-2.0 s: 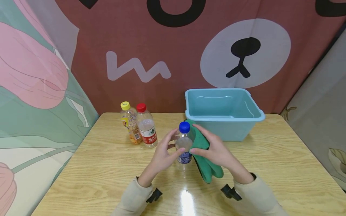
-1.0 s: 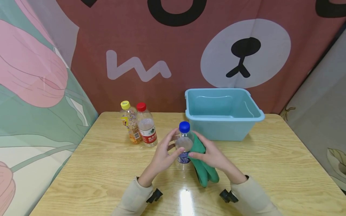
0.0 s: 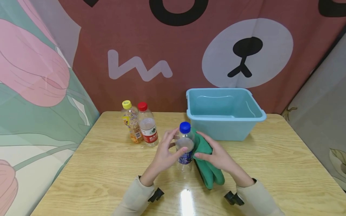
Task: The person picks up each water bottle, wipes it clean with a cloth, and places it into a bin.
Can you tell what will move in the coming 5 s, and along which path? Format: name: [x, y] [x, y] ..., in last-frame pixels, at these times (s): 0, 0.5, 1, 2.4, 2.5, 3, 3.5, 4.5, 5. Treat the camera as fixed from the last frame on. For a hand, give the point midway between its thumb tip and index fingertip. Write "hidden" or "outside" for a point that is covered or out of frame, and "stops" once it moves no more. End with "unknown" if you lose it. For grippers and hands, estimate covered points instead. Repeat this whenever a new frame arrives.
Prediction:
green cleaning cloth: [207, 161] [208, 156] [208, 150] [205, 154] [204, 155] [206, 160] [222, 157] [240, 172] [240, 174]
right hand: [197, 143] [200, 140] [200, 134] [192, 138] [192, 139] [193, 144] [213, 144] [227, 163] [222, 173]

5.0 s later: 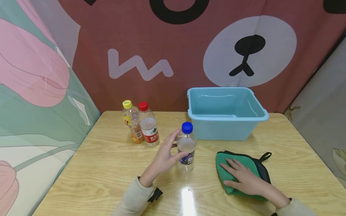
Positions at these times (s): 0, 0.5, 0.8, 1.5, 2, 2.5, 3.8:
clear bottle with blue cap: [187, 148] [186, 147] [187, 147] [188, 147] [194, 144] [204, 131] [232, 76]
left hand: [186, 141] [186, 141] [186, 141] [187, 141] [194, 137] [204, 124] [234, 64]
right hand: [224, 173] [238, 157] [251, 145] [269, 126] [265, 117] stops

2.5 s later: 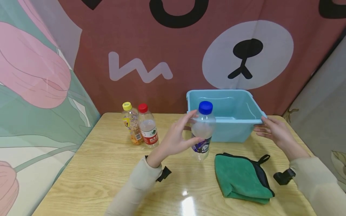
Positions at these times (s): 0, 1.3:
clear bottle with blue cap: [202, 132] [229, 78]
left hand: [202, 125] [231, 67]

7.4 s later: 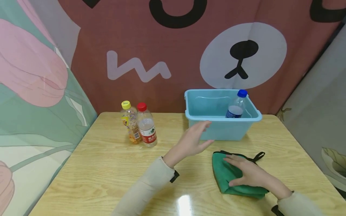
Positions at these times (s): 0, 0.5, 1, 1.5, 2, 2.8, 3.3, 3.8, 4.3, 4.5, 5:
green cleaning cloth: [238, 174] [238, 174] [238, 173] [238, 172] [241, 173] [243, 168] [243, 168] stops
bottle with yellow cap: [131, 123] [131, 123] [131, 123] [131, 123] [131, 123] [131, 122] [129, 123] [127, 129] [132, 137] [136, 140] [148, 141]
left hand: [215, 132] [201, 138] [184, 138] [158, 132] [134, 122] [126, 113] [126, 115] [123, 121] [126, 129] [131, 133] [145, 135]
right hand: [228, 170] [223, 179] [223, 175] [226, 171] [229, 167] [239, 154] [240, 155] [239, 155] stops

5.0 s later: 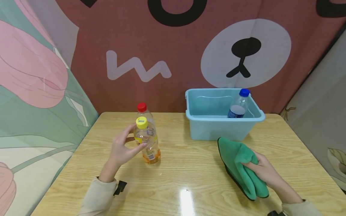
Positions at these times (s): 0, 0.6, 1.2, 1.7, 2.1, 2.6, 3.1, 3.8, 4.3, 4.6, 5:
green cleaning cloth: [243, 168] [237, 165] [233, 163] [225, 159] [218, 156] [214, 156] [213, 155] [212, 159] [211, 166] stops
bottle with yellow cap: [148, 142] [162, 146] [181, 151] [190, 152] [193, 152] stops
left hand: [144, 136] [159, 140] [180, 144] [190, 145] [193, 145] stops
right hand: [242, 153] [238, 151] [233, 150] [224, 144] [217, 142] [214, 144] [206, 140] [203, 145] [203, 150] [202, 152] [205, 151]

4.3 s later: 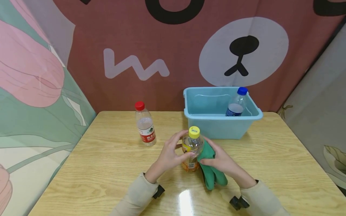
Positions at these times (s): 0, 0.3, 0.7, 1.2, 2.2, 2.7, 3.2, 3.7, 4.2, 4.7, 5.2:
green cleaning cloth: [210, 164] [209, 166] [212, 166] [215, 160] [213, 153] [211, 153] [210, 155] [209, 159] [208, 165] [209, 168] [215, 164]
right hand: [202, 148] [200, 150] [203, 150] [208, 145] [207, 139] [202, 140] [200, 140] [200, 143] [198, 146] [198, 150] [206, 147]

